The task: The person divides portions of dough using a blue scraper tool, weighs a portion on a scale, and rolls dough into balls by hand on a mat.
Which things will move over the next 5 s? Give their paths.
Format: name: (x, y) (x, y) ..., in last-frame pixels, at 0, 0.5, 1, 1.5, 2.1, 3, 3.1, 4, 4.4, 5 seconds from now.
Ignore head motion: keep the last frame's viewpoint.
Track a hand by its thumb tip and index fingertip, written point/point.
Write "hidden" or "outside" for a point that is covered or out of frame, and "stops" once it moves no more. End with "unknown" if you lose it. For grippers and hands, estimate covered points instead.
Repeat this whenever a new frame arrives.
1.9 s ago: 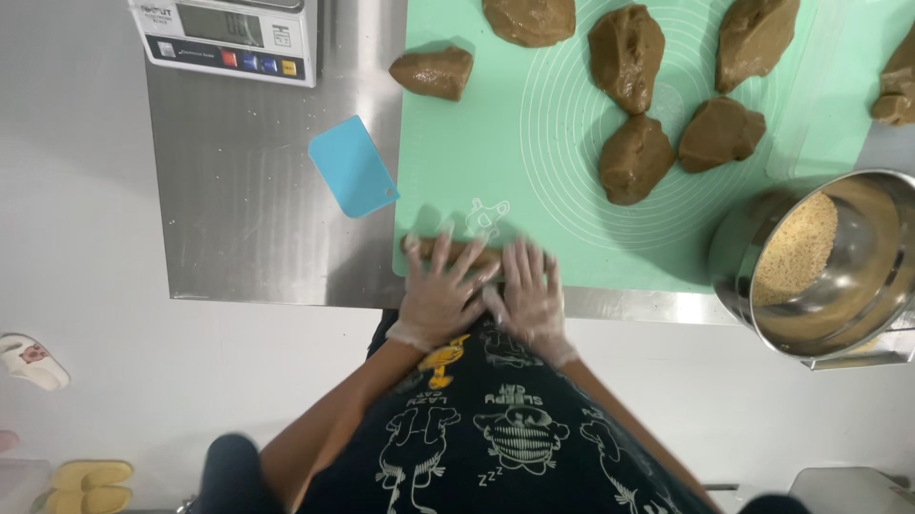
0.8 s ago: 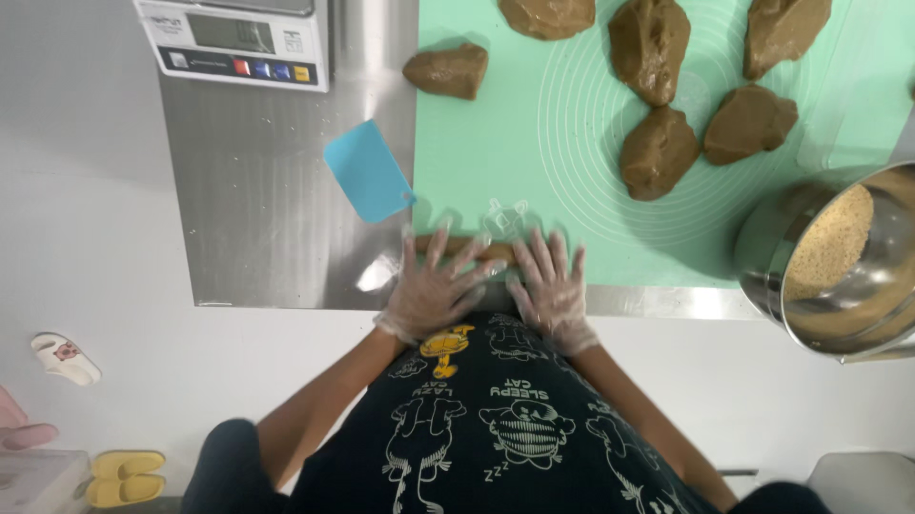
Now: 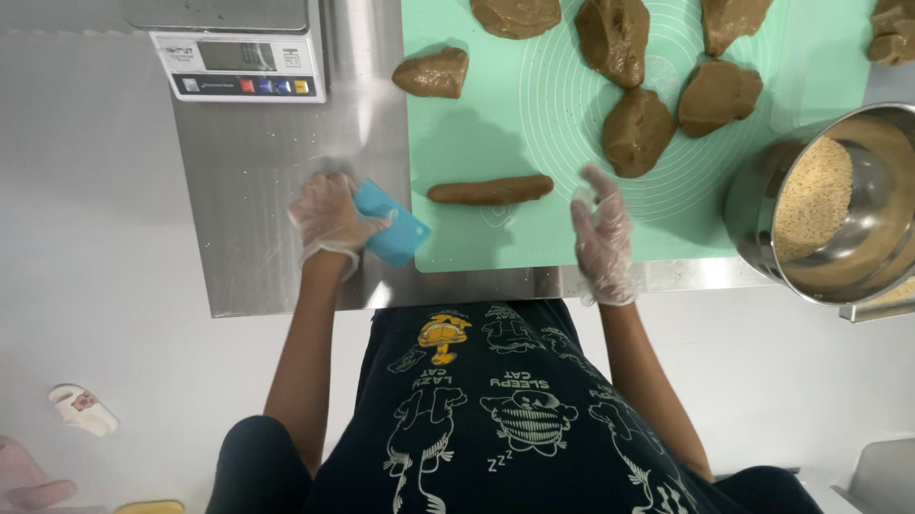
blue plastic scraper: (390, 224) (407, 246) (502, 291) (578, 246) (560, 172) (561, 150) (567, 153) (530, 147) (506, 190) (497, 183)
brown dough log: (490, 190) (490, 190) (490, 190) (490, 190) (492, 184) (497, 191) (495, 192) (485, 193) (474, 197) (471, 195)
left hand: (393, 221)/(345, 185) (364, 194)/(373, 178) (377, 90)/(402, 15) (549, 221)/(543, 183) (534, 208)/(528, 168) (524, 208)/(516, 171) (519, 209)/(510, 173) (511, 207)/(505, 182) (497, 208)/(486, 182) (489, 204)/(480, 180)
right hand: (567, 200)/(577, 171) (421, 245)/(424, 198) (460, 210)/(451, 200) (607, 195)/(577, 209) (568, 199)/(580, 168) (565, 175)/(580, 166) (567, 174)/(582, 166) (540, 173)/(556, 165) (517, 209)/(533, 198) (507, 192)/(521, 190)

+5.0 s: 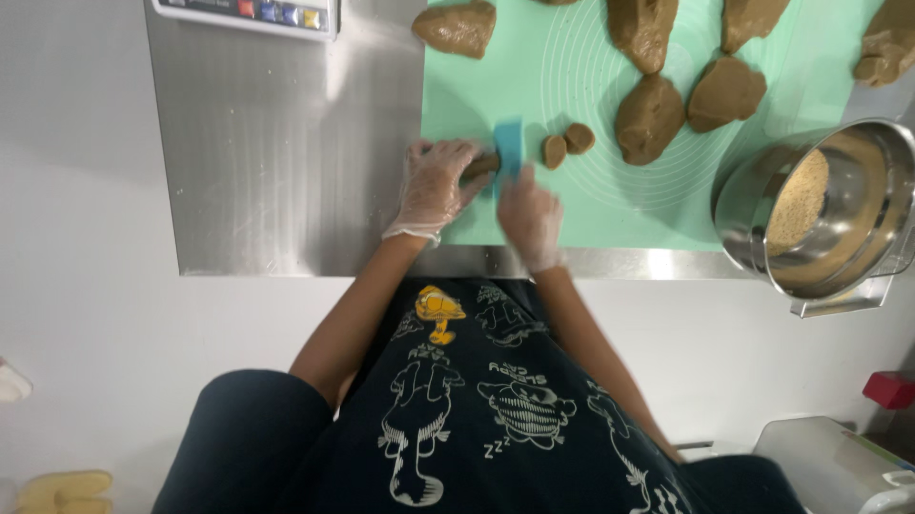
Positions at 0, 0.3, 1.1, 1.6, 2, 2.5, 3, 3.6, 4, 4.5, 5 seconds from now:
blue plastic scraper: (508, 154) (502, 157) (525, 246) (581, 234) stops
small brown dough piece: hidden hidden (451, 158) (496, 165) (550, 177) (576, 157) (589, 158) (591, 162) (588, 163) (587, 191) (587, 185)
left hand: (489, 177)/(483, 150) (478, 179)/(468, 137) (460, 179)/(439, 147) (489, 175)/(480, 152) (525, 177)/(535, 169) (564, 188)/(565, 136) (554, 155)/(561, 131) (566, 141)/(569, 134) (558, 154)/(565, 143) (573, 164)/(585, 143) (579, 175)/(584, 156)
right hand: (506, 167)/(521, 166) (504, 177)/(523, 161) (539, 263)/(546, 247) (495, 205)/(517, 156) (567, 162)/(551, 153) (579, 169)/(574, 162) (558, 164)/(574, 136) (568, 167)/(581, 171) (580, 127)/(588, 119) (590, 169)/(581, 170) (596, 151)/(588, 144)

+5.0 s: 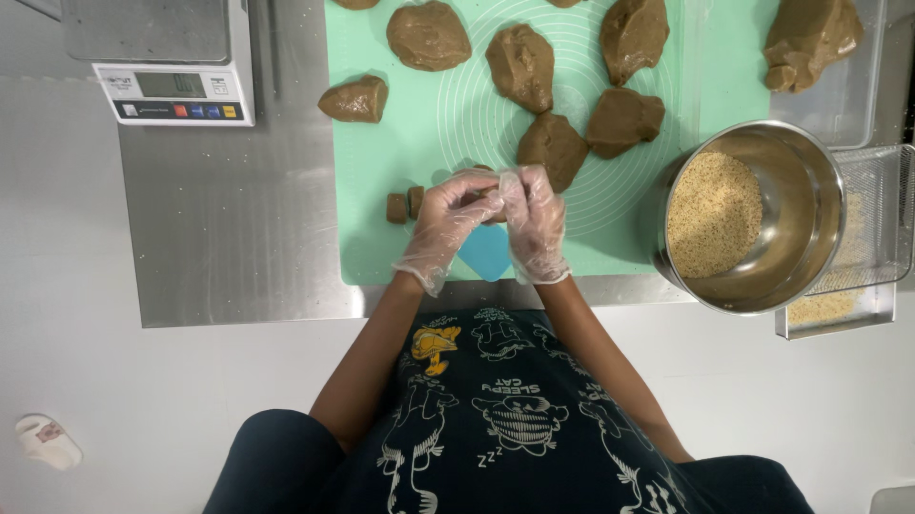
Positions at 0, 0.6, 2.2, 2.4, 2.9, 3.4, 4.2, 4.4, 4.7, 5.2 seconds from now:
small brown dough piece: (495, 204) (514, 217) (715, 203) stops
small brown dough piece: (396, 208) (396, 208) (415, 190) (439, 199) (467, 190) (479, 208) (480, 184) (484, 200) (498, 214) (509, 212)
left hand: (503, 199)/(509, 182) (517, 200)/(520, 206) (417, 206)/(417, 188) (448, 208)/(452, 190) (468, 209)/(465, 174) (477, 206)/(476, 200) (477, 193)/(486, 176) (476, 185)/(492, 186) (501, 192)/(506, 190) (509, 200)/(516, 190)
right hand: (513, 175)/(510, 171) (519, 210)/(526, 211) (482, 227)/(479, 187) (461, 190)/(455, 181) (492, 192)/(494, 184) (485, 210)/(497, 185) (498, 182)/(502, 174) (502, 185)/(502, 181) (514, 195)/(503, 191) (506, 180)/(538, 200)

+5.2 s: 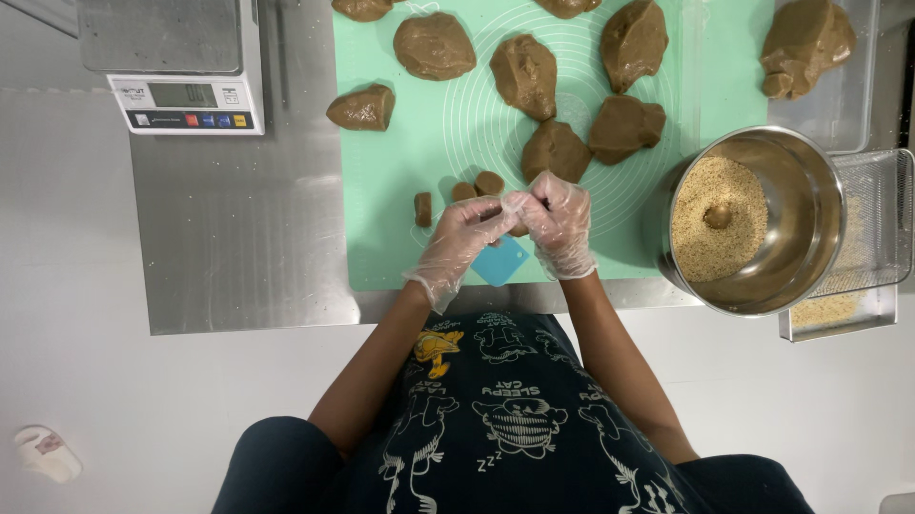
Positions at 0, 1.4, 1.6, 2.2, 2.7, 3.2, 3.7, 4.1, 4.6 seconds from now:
small brown dough piece: (516, 224) (740, 196) (692, 190) stops
small brown dough piece: (423, 210) (423, 210) (420, 213) (459, 213) (476, 204) (482, 210) (488, 218) (494, 197) (499, 206)
left hand: (515, 212)/(520, 201) (421, 212)/(393, 207) (436, 219)/(416, 218) (471, 222)/(468, 205) (469, 213)/(478, 188) (487, 211)/(496, 201) (490, 192)/(509, 192) (496, 206)/(502, 180) (500, 218)/(506, 195)
right hand: (512, 192)/(542, 212) (754, 211)/(749, 217) (617, 207)/(618, 208) (492, 203)/(476, 190) (480, 220)/(491, 207) (496, 202)/(501, 194) (517, 200)/(495, 190) (494, 200)/(500, 188) (516, 187)/(509, 187)

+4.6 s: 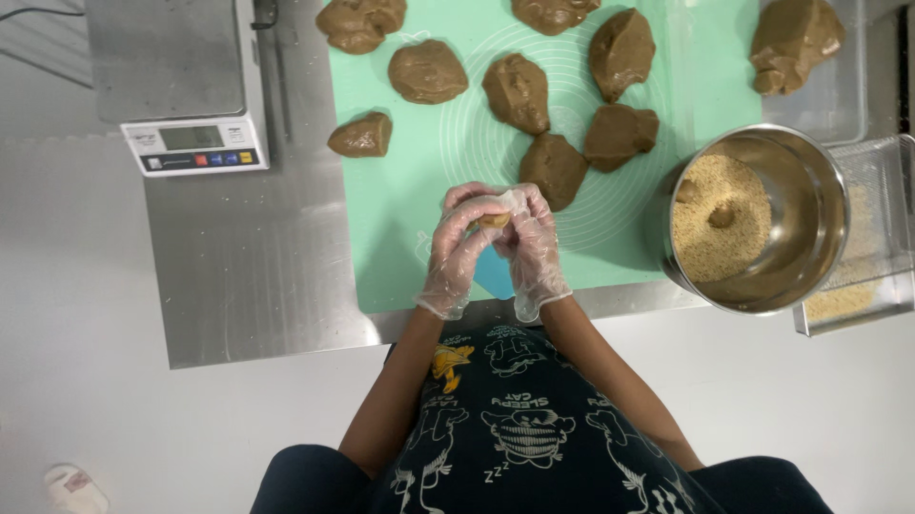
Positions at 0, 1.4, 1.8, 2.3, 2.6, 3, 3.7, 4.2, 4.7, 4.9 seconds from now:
small brown dough piece: (495, 220) (491, 238) (505, 220) (509, 235) (536, 243) (730, 247) (683, 238) stops
small brown dough piece: (463, 209) (463, 209) (463, 209) (463, 209) (463, 209) (463, 209) (486, 224) (487, 222) (499, 214) (499, 223)
left hand: (499, 229)/(503, 206) (484, 212)/(499, 209) (492, 211)/(503, 201) (501, 220)/(520, 219) (541, 238)/(543, 224) (448, 200)/(438, 184) (470, 218)/(472, 215) (478, 218)/(487, 203) (484, 219)/(494, 207) (483, 212)/(494, 211)
right hand: (512, 198)/(506, 198) (494, 214)/(501, 208) (522, 182)/(515, 203) (498, 225)/(514, 236) (553, 225)/(544, 234) (734, 255)/(721, 252) (490, 226)/(493, 202) (495, 227)/(487, 212) (515, 200)/(500, 204) (516, 202)/(507, 211)

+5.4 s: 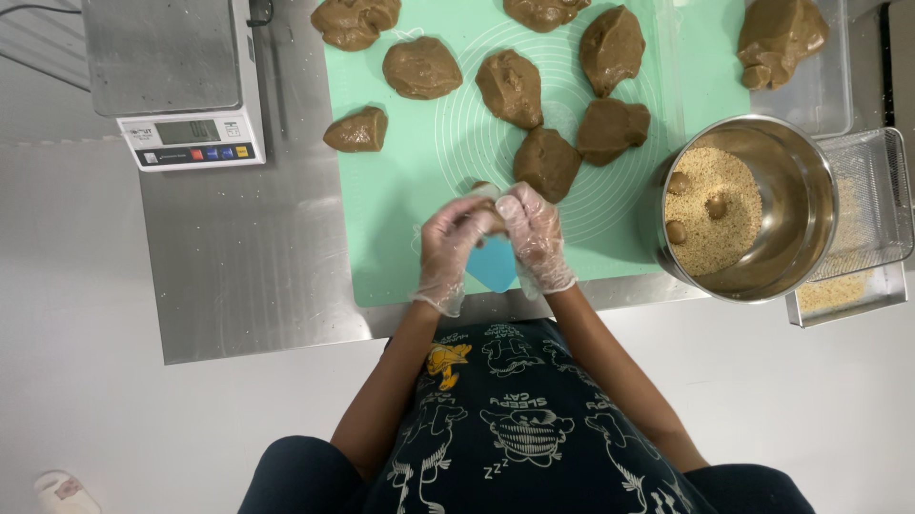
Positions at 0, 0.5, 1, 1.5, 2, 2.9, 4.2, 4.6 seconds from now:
small brown dough piece: (490, 217) (485, 229) (487, 218) (486, 227) (491, 221) (510, 226) (706, 257) (706, 257)
small brown dough piece: (482, 187) (482, 187) (482, 187) (482, 187) (482, 187) (482, 187) (474, 203) (491, 216)
left hand: (485, 215)/(491, 204) (483, 210)/(486, 204) (486, 214)/(487, 201) (479, 211)/(484, 206) (487, 212)/(490, 201) (502, 216)/(505, 217) (484, 212)/(464, 206) (488, 227)/(486, 215)
right hand: (491, 209)/(501, 197) (500, 213)/(494, 204) (500, 195)/(494, 199) (501, 215)/(498, 213) (498, 209)/(500, 215) (509, 232)/(523, 217) (581, 230)/(568, 216) (500, 209)/(498, 194)

